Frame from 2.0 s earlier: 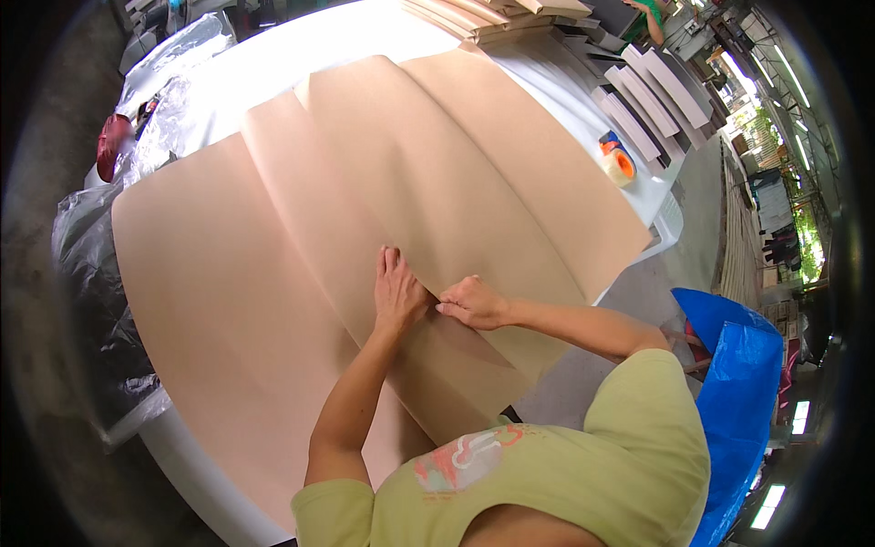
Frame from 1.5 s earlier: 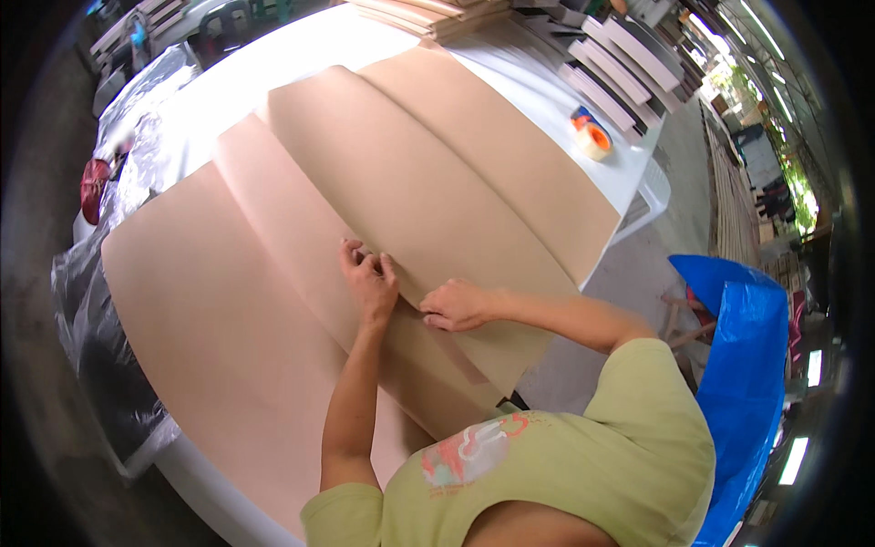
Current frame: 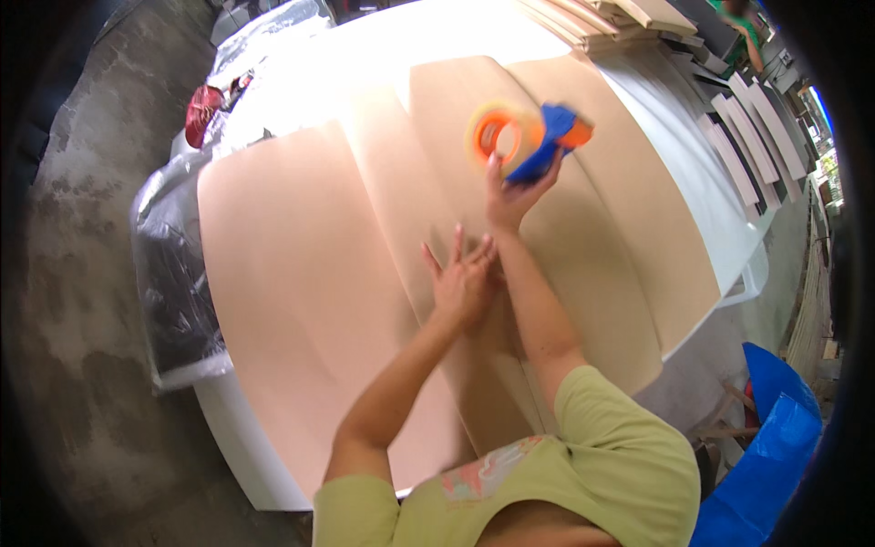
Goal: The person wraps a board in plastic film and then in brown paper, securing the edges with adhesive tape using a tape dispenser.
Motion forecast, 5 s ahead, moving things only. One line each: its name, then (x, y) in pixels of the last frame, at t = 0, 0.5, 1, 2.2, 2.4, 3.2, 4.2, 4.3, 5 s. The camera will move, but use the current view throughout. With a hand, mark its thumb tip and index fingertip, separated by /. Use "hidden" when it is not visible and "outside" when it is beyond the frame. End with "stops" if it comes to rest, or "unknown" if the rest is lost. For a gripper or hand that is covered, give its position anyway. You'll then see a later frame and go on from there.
board wrapped in brown paper: (499, 239) (499, 239) (499, 239) (499, 239) (499, 239) (499, 239) (506, 267) (517, 256) (524, 252)
blue and orange tape dispenser: (528, 141) (474, 162) (435, 131) (466, 262) (520, 374) (687, 263) (687, 245) stops
left hand: (492, 277)/(492, 246) (480, 143)/(458, 125) (375, 37)/(384, 36) (479, 209)/(473, 174) (475, 216)/(460, 165) (535, 382)/(538, 346) (455, 417)/(487, 370) (466, 404)/(490, 373) (462, 396)/(425, 364)
right hand: (498, 159)/(566, 151) (445, 197)/(476, 176) (428, 183)/(433, 137) (471, 271)/(478, 250) (522, 363)/(521, 341) (707, 259)/(699, 252) (499, 423)/(499, 410) (510, 402)/(514, 382) (636, 324)/(638, 277)

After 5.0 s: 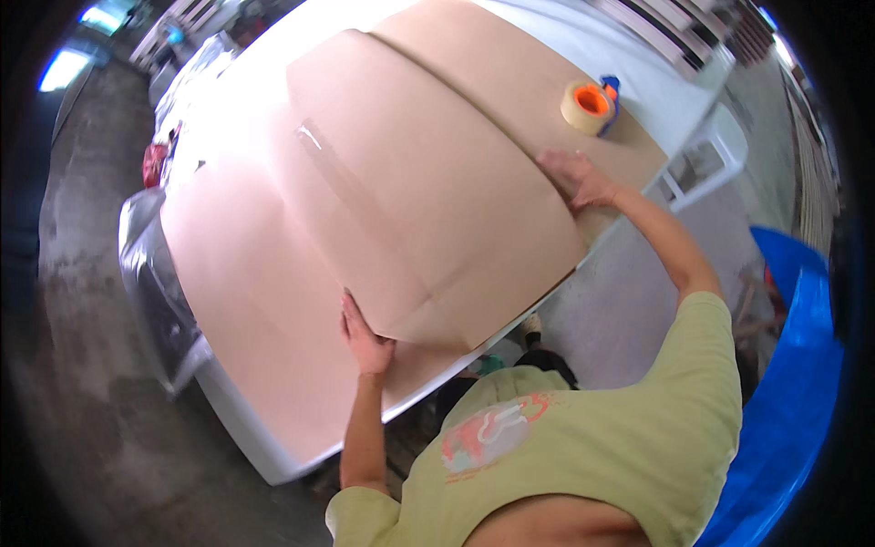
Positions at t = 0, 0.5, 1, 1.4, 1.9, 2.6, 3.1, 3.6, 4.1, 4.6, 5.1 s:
board wrapped in brown paper: (410, 171) (409, 175) (389, 192) (397, 202) (393, 193) (409, 180) (406, 173) (394, 187) (389, 176) (411, 148) (395, 177)
blue and orange tape dispenser: (592, 105) (592, 105) (592, 105) (592, 105) (592, 105) (592, 105) (592, 105) (592, 105) (592, 105) (592, 105) (514, 99)
left hand: (396, 321)/(346, 294) (429, 321)/(388, 320) (380, 315)/(362, 327) (486, 352)/(436, 340) (423, 311)/(393, 270) (461, 277)/(454, 235) (450, 277)/(453, 237) (419, 330)/(411, 298) (416, 271)/(395, 260) (453, 259)/(411, 259) (422, 252)/(381, 271)
right hand: (568, 207)/(546, 157) (539, 223)/(540, 184) (538, 177)/(548, 163) (571, 273)/(565, 232) (463, 265)/(421, 237) (549, 207)/(511, 186) (517, 239)/(497, 233) (519, 224)/(507, 216) (504, 208)/(518, 181) (525, 136)/(535, 120) (528, 103)/(508, 69)

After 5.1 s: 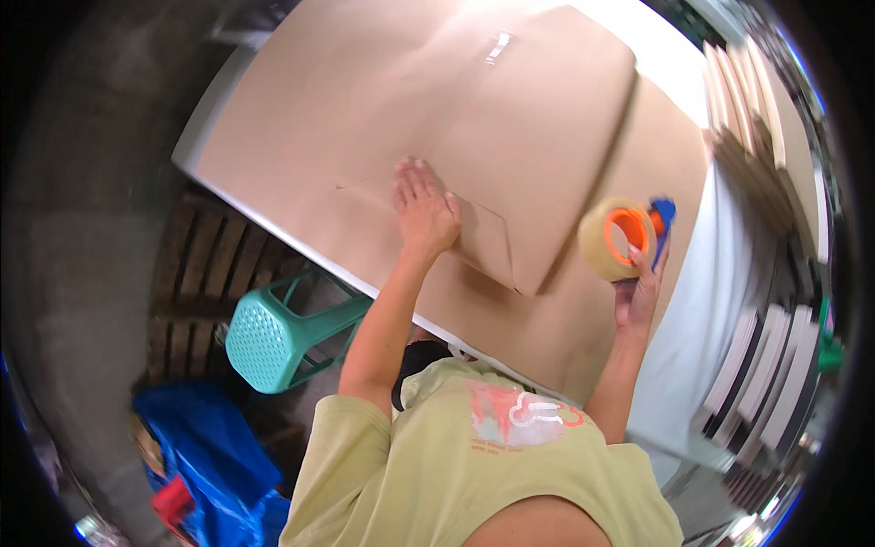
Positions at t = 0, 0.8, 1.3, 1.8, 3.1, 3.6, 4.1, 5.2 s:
board wrapped in brown paper: (513, 144) (511, 141) (511, 141) (511, 141) (511, 141) (511, 141) (500, 137) (472, 131)
blue and orange tape dispenser: (628, 238) (406, 192) (402, 188) (432, 215) (455, 244) (651, 294) (658, 309) (653, 272)
left hand: (448, 192)/(416, 161) (407, 148)/(418, 154) (381, 142)/(399, 143) (394, 145)/(391, 139) (388, 140)/(364, 118) (396, 135)/(367, 116) (372, 118)/(366, 125) (348, 183)/(320, 147)
right hand: (628, 253)/(656, 225) (457, 218)/(428, 187) (446, 199)/(426, 172) (493, 239)/(470, 211) (512, 243)/(489, 218) (618, 271)/(624, 274) (680, 305)/(679, 291) (536, 47)/(556, 42)

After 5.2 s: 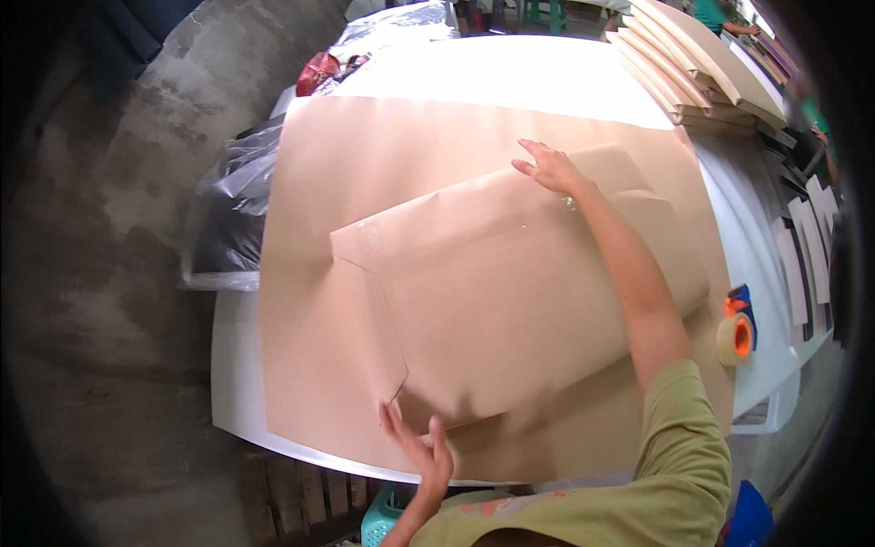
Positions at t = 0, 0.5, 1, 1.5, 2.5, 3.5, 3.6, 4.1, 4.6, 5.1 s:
board wrapped in brown paper: (513, 287) (543, 294) (565, 257) (579, 255) (569, 230) (554, 245) (551, 239) (555, 234) (555, 236) (560, 240)
large flat brown paper sheet: (437, 171) (453, 170) (427, 200) (439, 197) (443, 228) (661, 373) stops
left hand: (455, 420)/(402, 397) (540, 413)/(502, 390) (503, 367)/(459, 339) (533, 337)/(472, 321) (450, 256)/(462, 241) (460, 327)/(522, 274) (461, 328)/(521, 276) (463, 308)/(504, 281) (483, 306)/(451, 268) (512, 308)/(483, 285)
right hand: (520, 166)/(527, 145) (540, 201)/(560, 178) (606, 165)/(622, 163) (630, 159)/(646, 171) (682, 266)/(665, 265) (454, 367)/(470, 347) (479, 352)/(489, 339) (585, 395)/(582, 383) (642, 283)/(665, 251) (654, 310)/(665, 259)

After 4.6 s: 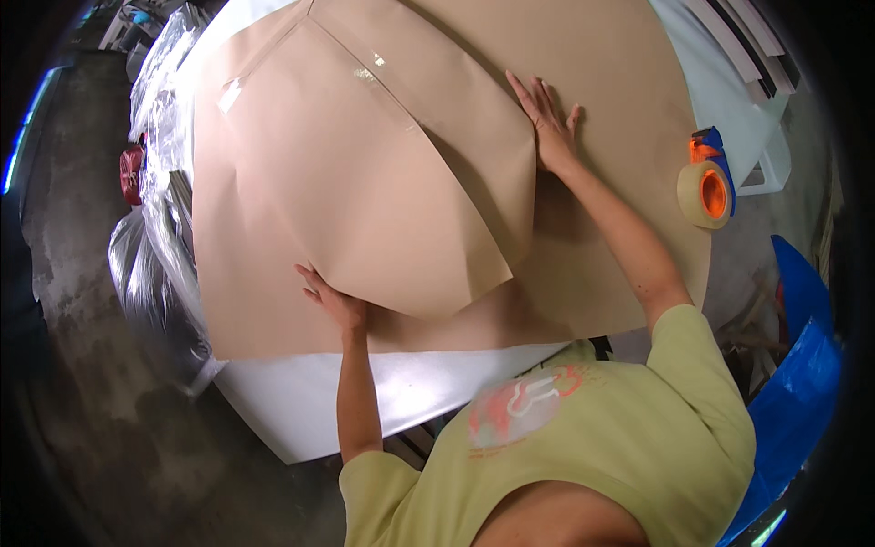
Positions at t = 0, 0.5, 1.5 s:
board wrapped in brown paper: (376, 150) (388, 145) (393, 139)
left hand: (355, 271)/(307, 261) (377, 258)/(340, 256) (343, 254)/(343, 277)
right hand: (504, 130)/(508, 79) (545, 143)/(522, 81) (526, 67)/(529, 63)

